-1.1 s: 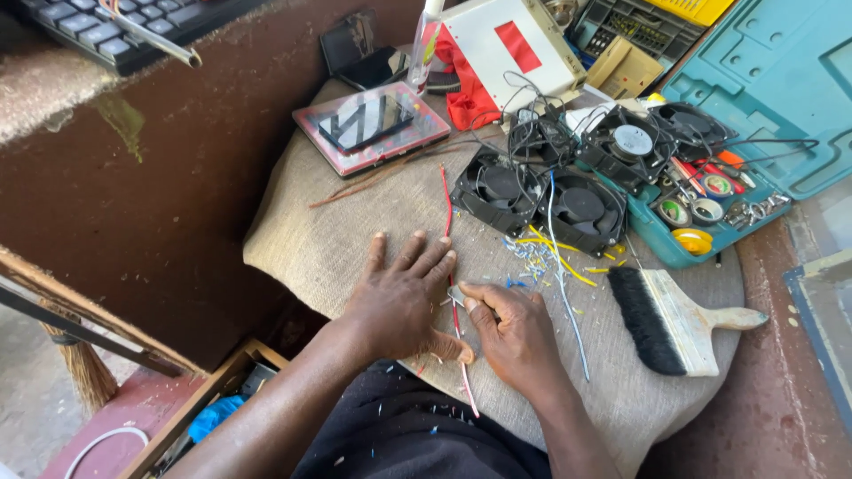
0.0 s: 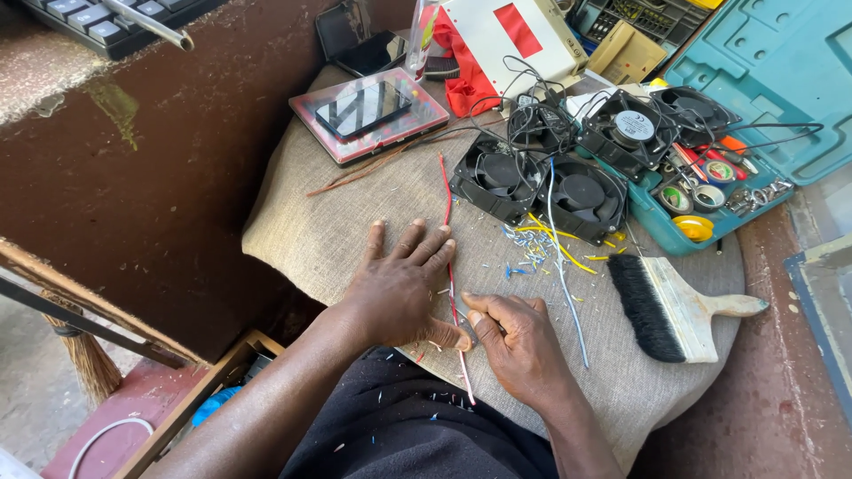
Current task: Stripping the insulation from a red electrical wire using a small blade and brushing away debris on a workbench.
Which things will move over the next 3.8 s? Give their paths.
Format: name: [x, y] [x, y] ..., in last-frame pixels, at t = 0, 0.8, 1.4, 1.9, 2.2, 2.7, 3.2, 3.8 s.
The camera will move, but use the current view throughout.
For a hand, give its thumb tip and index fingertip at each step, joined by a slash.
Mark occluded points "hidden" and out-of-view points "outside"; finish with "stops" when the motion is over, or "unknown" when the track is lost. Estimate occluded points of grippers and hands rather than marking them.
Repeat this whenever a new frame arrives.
small metal blade: [459, 310] [456, 307] [459, 320] [465, 331] [469, 333] [470, 334] [471, 333] [504, 309]
left hand: [469, 348]/[454, 241] [474, 354]/[457, 239] [470, 356]/[456, 240] [466, 360]/[456, 241] [466, 361]/[456, 241] [459, 367]/[457, 241] [457, 295]/[456, 244] [434, 291]/[460, 263]
right hand: [472, 315]/[460, 301] [471, 306]/[454, 293] [472, 321]/[458, 304] [478, 326]/[461, 311] [481, 330]/[463, 316] [485, 337]/[465, 323] [485, 341]/[463, 328] [522, 322]/[504, 301]

